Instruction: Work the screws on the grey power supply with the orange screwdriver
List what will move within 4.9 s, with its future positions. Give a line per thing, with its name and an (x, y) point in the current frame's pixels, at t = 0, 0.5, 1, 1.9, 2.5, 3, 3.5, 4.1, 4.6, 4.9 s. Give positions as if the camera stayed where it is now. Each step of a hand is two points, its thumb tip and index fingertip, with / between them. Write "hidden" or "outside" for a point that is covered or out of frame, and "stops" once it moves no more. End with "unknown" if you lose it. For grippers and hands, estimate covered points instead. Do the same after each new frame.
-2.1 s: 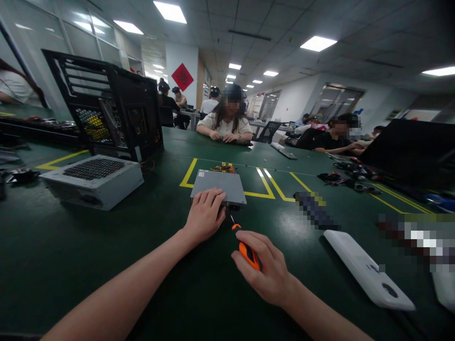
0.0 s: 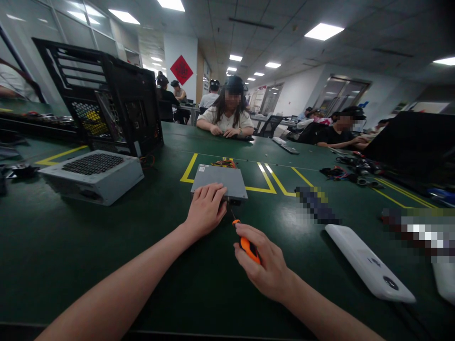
right hand: (241, 252)/(234, 252) (239, 251)/(234, 255) (241, 251)/(236, 254) (245, 249)/(241, 251) (248, 248)/(243, 247) (243, 252)/(237, 252) (245, 250)/(237, 250) (243, 251)/(236, 252) (241, 252)/(235, 255) (244, 250)/(239, 249)

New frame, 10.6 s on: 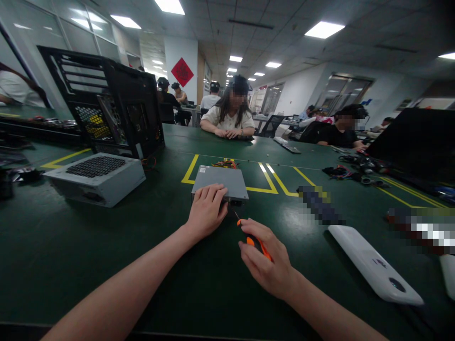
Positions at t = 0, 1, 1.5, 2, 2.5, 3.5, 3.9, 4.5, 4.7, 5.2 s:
orange and black screwdriver: (247, 233) (248, 233) (247, 235) (246, 236) (249, 235) (248, 242) (244, 242) (247, 241) (245, 241) (244, 242)
right hand: (247, 249)/(239, 249) (249, 250)/(241, 249) (248, 252)/(240, 249) (245, 254)/(239, 252) (249, 249)/(246, 246) (248, 246)/(246, 239) (242, 248)/(245, 242) (245, 250)/(247, 237) (243, 250)/(243, 241) (241, 252)/(239, 246)

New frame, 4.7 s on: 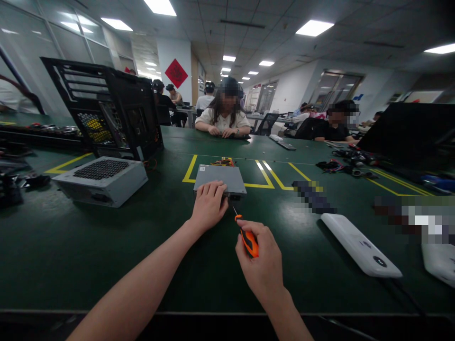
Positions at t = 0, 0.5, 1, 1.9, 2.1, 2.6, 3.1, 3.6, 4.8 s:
orange and black screwdriver: (244, 228) (243, 229) (242, 231) (243, 228) (243, 231) (241, 233) (245, 228) (244, 228) (258, 232)
right hand: (243, 236)/(243, 228) (241, 238)/(239, 232) (241, 237)/(238, 231) (243, 235)/(242, 223) (241, 237)/(238, 224) (241, 238)/(236, 224) (245, 235)/(245, 221) (244, 235)/(245, 226) (256, 242)/(254, 238)

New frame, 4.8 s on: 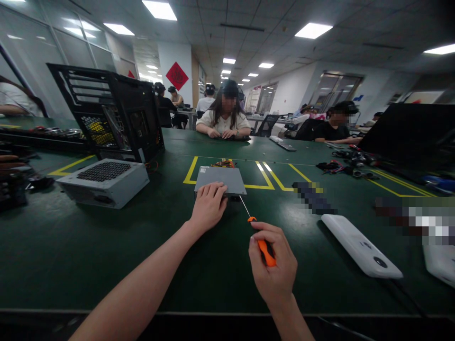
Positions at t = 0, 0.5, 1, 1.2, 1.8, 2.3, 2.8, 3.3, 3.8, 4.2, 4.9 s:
orange and black screwdriver: (257, 232) (258, 233) (261, 230) (264, 232) (264, 232) (262, 232) (266, 232) (269, 232) (271, 247) (261, 246) (256, 242)
grey power supply with large top grille: (105, 183) (97, 181) (91, 179) (91, 179) (91, 179) (89, 185) (92, 182) stops
small metal screw: hidden hidden hidden hidden hidden hidden hidden hidden (247, 197) (240, 202) (237, 204)
right hand: (255, 242)/(254, 238) (256, 242)/(256, 241) (259, 242)/(257, 240) (263, 241)/(262, 240) (263, 242)/(263, 241) (261, 244)/(260, 242) (265, 243)/(265, 240) (267, 241)/(269, 240) (268, 259)/(273, 254) (260, 261)/(262, 257) (257, 252)/(258, 242)

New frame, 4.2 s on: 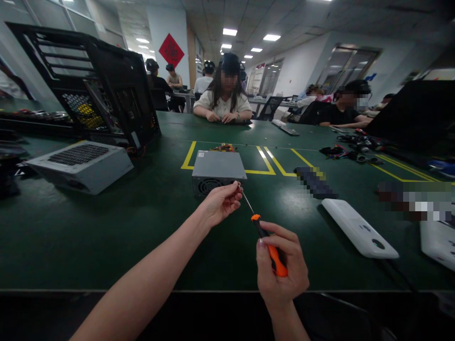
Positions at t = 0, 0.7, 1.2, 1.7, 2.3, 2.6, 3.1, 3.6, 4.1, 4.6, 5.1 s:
orange and black screwdriver: (262, 230) (257, 226) (260, 223) (258, 226) (261, 224) (261, 223) (258, 220) (257, 220) (257, 210) (262, 210) (257, 220)
left hand: (237, 184)/(240, 186) (235, 185)/(238, 187) (238, 189)/(243, 190) (236, 187)/(239, 190) (234, 186)/(244, 191) (234, 186)/(246, 191) (236, 188)/(243, 190) (234, 186)/(239, 179) stops
right hand: (260, 245)/(263, 242) (257, 236)/(259, 226) (260, 231)/(263, 224) (256, 234)/(259, 226) (259, 231)/(262, 225) (259, 229)/(263, 222) (256, 228)/(260, 219) (256, 227)/(264, 218) (257, 216)/(253, 206) (262, 217)/(267, 212) (253, 229)/(254, 224)

